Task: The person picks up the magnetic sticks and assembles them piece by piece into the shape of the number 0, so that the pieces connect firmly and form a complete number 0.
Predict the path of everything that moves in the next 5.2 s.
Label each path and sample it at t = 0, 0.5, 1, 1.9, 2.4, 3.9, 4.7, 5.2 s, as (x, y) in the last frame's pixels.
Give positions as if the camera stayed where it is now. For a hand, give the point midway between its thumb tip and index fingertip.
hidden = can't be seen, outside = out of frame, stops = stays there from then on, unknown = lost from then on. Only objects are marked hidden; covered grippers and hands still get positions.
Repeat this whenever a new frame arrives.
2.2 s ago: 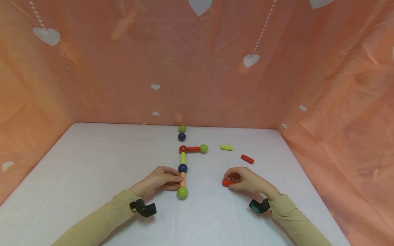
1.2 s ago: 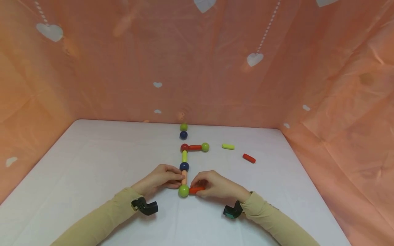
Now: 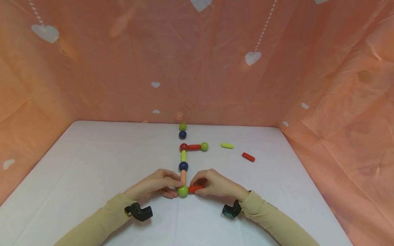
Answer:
dark blue magnetic ball: (183, 135) (183, 135) (183, 135) (183, 135) (183, 137) (213, 172) (209, 187) (208, 189)
right hand: (190, 190) (191, 185) (192, 137) (179, 133) (179, 137) (210, 173) (205, 189) (204, 191)

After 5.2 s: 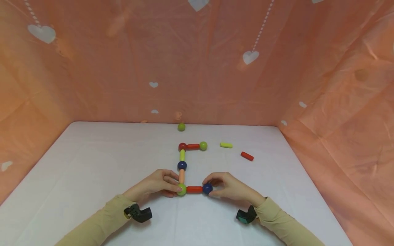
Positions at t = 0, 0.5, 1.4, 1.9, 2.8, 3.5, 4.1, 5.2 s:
red magnetic stick: (247, 156) (247, 156) (247, 156) (247, 156) (247, 156) (225, 158) (208, 173) (207, 175)
right hand: (203, 190) (206, 184) (235, 146) (245, 149) (242, 155) (220, 155) (204, 169) (205, 175)

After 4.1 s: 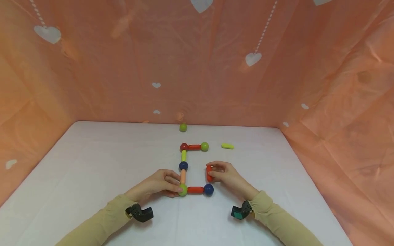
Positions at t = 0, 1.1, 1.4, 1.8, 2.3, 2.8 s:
left hand: (179, 186) (179, 185) (179, 185) (172, 158) (176, 130) (182, 127)

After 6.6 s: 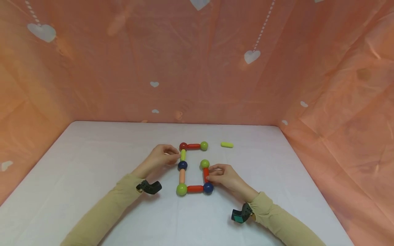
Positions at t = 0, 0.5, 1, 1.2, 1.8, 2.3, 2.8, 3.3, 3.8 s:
right hand: (205, 174) (205, 175) (203, 175) (203, 176) (206, 175) (225, 140) (230, 134) (222, 141) (223, 144)

